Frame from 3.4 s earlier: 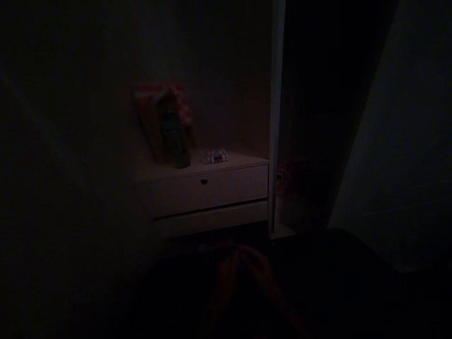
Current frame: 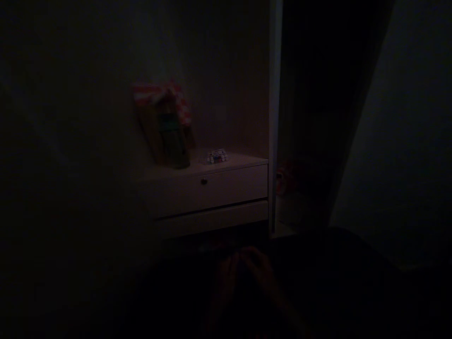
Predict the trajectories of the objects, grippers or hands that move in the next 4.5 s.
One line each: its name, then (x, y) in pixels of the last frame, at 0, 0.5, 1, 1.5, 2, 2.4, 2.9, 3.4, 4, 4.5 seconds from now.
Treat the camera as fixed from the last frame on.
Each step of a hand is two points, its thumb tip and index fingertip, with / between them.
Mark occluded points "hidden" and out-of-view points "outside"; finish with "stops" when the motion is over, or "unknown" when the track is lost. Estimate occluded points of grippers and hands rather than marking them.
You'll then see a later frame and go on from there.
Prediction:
left hand: (239, 253)/(244, 263) (239, 252)/(243, 258) (238, 253)/(243, 265) (240, 252)/(244, 262) (238, 252)/(244, 259) (238, 252)/(243, 261) (233, 250)/(239, 267) (233, 252)/(239, 261) (234, 252)/(236, 258) (233, 252)/(232, 251)

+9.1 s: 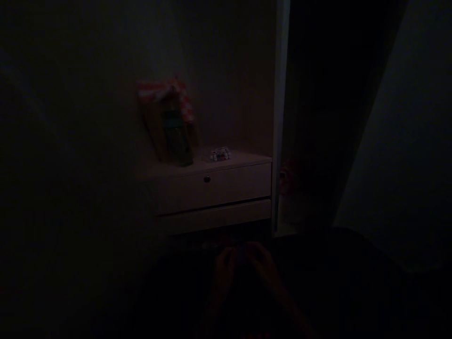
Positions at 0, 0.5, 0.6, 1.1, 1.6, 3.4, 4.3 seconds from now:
small dark purple object: (241, 254) (242, 260) (242, 260) (243, 260) (244, 256) (249, 257) (260, 256)
right hand: (246, 251)/(246, 246) (244, 252)/(244, 253) (244, 252)/(244, 253) (246, 254)/(245, 256) (247, 249)/(248, 251) (263, 242)/(257, 255) (267, 242)/(260, 254)

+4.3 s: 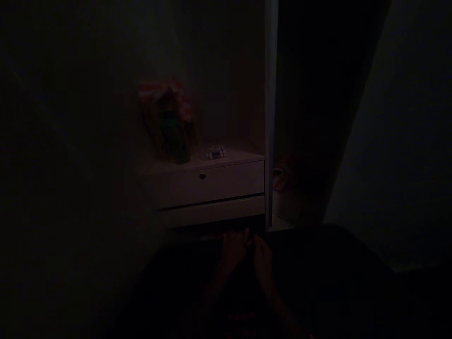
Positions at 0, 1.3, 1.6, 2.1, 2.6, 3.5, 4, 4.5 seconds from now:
small dark purple object: (250, 248) (232, 257) (231, 261) (232, 263) (231, 262) (229, 255) (227, 261) (229, 263)
left hand: (247, 240)/(247, 233) (226, 258)/(228, 248) (228, 267)/(228, 254) (225, 264)/(228, 254) (227, 265)/(227, 251) (228, 260)/(227, 255) (226, 260)/(224, 258) (228, 261)/(228, 259)
right hand: (256, 235)/(250, 245) (242, 255)/(235, 249) (242, 259)/(232, 252) (240, 263)/(233, 251) (239, 265)/(233, 249) (234, 257)/(233, 248) (230, 255)/(229, 254) (231, 257)/(231, 254)

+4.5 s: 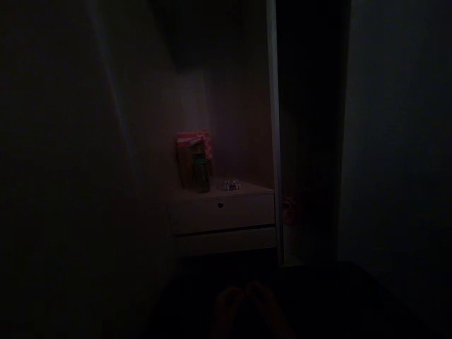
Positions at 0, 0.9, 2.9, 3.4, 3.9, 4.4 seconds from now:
small dark purple object: (246, 298) (246, 301) (246, 286) (245, 290) (251, 285) (245, 289)
right hand: (247, 290)/(246, 289) (248, 285)/(245, 286) (249, 291)/(247, 281) stops

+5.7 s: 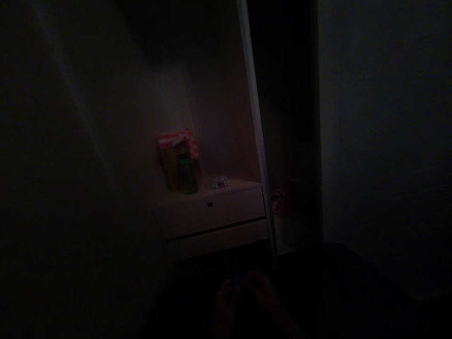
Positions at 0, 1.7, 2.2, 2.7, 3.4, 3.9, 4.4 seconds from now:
right hand: (244, 280)/(243, 279) (246, 277)/(245, 276) (246, 276)/(245, 275) (245, 277)/(245, 276) (243, 283)/(242, 276) (241, 289)/(240, 278) (242, 287)/(241, 281)

